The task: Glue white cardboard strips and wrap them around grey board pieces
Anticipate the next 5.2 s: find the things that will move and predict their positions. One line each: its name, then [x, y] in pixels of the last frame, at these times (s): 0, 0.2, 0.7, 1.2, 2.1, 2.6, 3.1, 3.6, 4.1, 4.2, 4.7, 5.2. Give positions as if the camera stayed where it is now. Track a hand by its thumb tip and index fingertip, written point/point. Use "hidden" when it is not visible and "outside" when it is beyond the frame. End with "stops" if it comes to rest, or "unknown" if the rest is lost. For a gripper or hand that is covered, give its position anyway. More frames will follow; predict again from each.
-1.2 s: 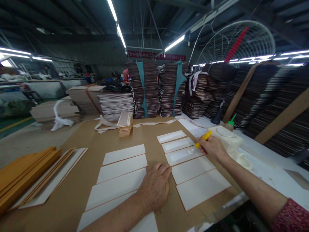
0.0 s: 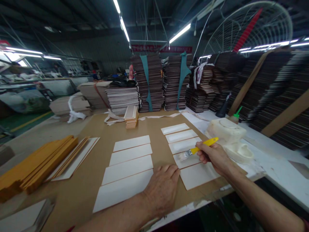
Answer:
yellow-handled glue brush: [198, 149] [196, 150] [204, 147] [219, 142] [222, 153] [208, 168] [225, 163] [241, 157] [240, 161] [226, 165] [210, 167] [225, 158]
left hand: [176, 189]/[180, 173] [177, 186]/[181, 172] [176, 185]/[181, 173] [175, 185]/[180, 173] [184, 209]/[192, 192] [184, 211]/[188, 194] [185, 209]/[188, 194] [183, 210]/[187, 192] [184, 211]/[189, 193] [185, 212]/[190, 194] [180, 213]/[189, 199] [188, 218]/[195, 203]
right hand: [195, 144]/[197, 147] [192, 145]/[195, 149] [200, 143]/[203, 148] [215, 139]/[222, 150] [219, 147]/[221, 153] [205, 161]/[206, 167] [220, 158]/[224, 168] [235, 152]/[240, 164] [235, 155]/[236, 157] [223, 159]/[226, 160] [205, 160]/[208, 163] [221, 151]/[224, 156]

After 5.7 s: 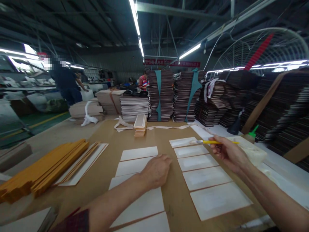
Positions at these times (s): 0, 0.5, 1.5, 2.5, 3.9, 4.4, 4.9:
yellow-handled glue brush: [212, 142] [188, 137] [188, 137] [193, 136] [202, 134] [197, 135] [203, 135]
left hand: [167, 169]/[172, 169] [170, 161]/[176, 153] [170, 159]/[175, 151] stops
right hand: [213, 137]/[210, 140] [186, 133]/[185, 135] [186, 133]/[186, 135] [191, 132]/[192, 134] [200, 128]/[201, 129] [194, 131]/[196, 134] [200, 129]/[202, 132]

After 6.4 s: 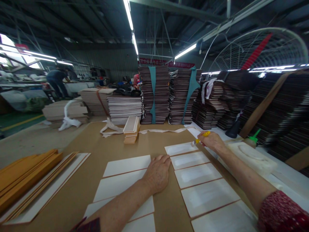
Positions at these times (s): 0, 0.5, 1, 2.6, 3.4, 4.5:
yellow-handled glue brush: [201, 138] [189, 142] [183, 143] [201, 140] [191, 142] [126, 161]
left hand: [166, 170]/[172, 160] [166, 170]/[172, 161] [167, 170]/[172, 162] [166, 170]/[172, 161] [157, 175]/[163, 168] [99, 196]/[108, 190]
right hand: [197, 135]/[200, 137] [185, 139]/[187, 141] [180, 139]/[180, 141] [197, 137]/[199, 139] [192, 141]/[189, 140] [122, 156]/[123, 159]

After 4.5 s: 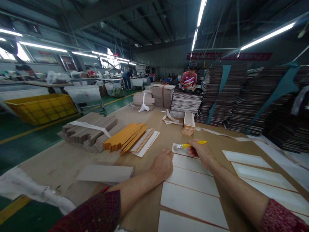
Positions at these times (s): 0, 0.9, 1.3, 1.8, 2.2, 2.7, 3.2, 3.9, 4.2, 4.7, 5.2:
yellow-handled glue brush: [190, 145] [214, 149] [224, 149] [208, 148] [194, 153] [194, 155] [217, 161] [225, 156] [193, 154] [216, 159] [234, 163]
left hand: [170, 160]/[174, 160] [171, 159]/[173, 159] [172, 158]/[173, 159] [172, 158]/[171, 159] [165, 171]/[171, 170] stops
right hand: [188, 140]/[187, 143] [211, 143]/[211, 147] [220, 143]/[220, 146] [207, 143]/[205, 145] [192, 148]/[192, 152] [191, 149]/[191, 154] [212, 154]/[214, 160] [221, 153]/[220, 155] [190, 148]/[190, 152] [211, 153]/[213, 159] [229, 158]/[230, 161]

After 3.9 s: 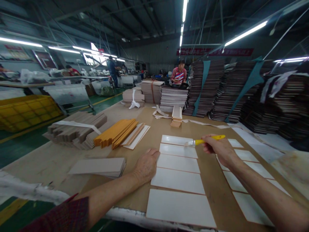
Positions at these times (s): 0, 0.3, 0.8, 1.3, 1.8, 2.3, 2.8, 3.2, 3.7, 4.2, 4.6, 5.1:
yellow-handled glue brush: [204, 140] [178, 142] [198, 145] [212, 145] [187, 152] [178, 156] [192, 153] [188, 152] [187, 155] [180, 155] [177, 156] [198, 157]
left hand: [154, 161]/[160, 159] [154, 161]/[160, 159] [154, 161]/[160, 159] [154, 160]/[161, 158] [152, 170]/[158, 170] [151, 173]/[159, 172] stops
right hand: [201, 138]/[200, 140] [176, 137]/[176, 140] [194, 140]/[196, 145] [208, 142]/[209, 144] [184, 148]/[185, 151] [176, 154]/[176, 154] [188, 147]/[188, 152] [185, 147]/[183, 151] [185, 148]/[182, 153] [178, 155]/[176, 153] [177, 156]/[174, 155] [196, 155]/[194, 157]

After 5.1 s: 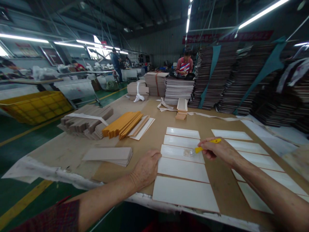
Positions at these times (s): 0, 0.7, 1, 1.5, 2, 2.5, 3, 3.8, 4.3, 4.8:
yellow-handled glue brush: [203, 148] [218, 147] [213, 149] [216, 147] [189, 157] [182, 162] [180, 160] [203, 164] [228, 167] [213, 158]
left hand: [156, 162]/[163, 161] [156, 161]/[163, 160] [155, 161]/[163, 160] [156, 160]/[163, 158] [153, 182]/[161, 176] stops
right hand: [201, 146]/[199, 147] [217, 146]/[214, 147] [210, 148]/[206, 149] [213, 146]/[211, 148] [187, 152]/[184, 155] [179, 159]/[179, 164] [177, 157]/[176, 162] [198, 160]/[201, 168] [220, 161]/[223, 170] [207, 155]/[209, 159]

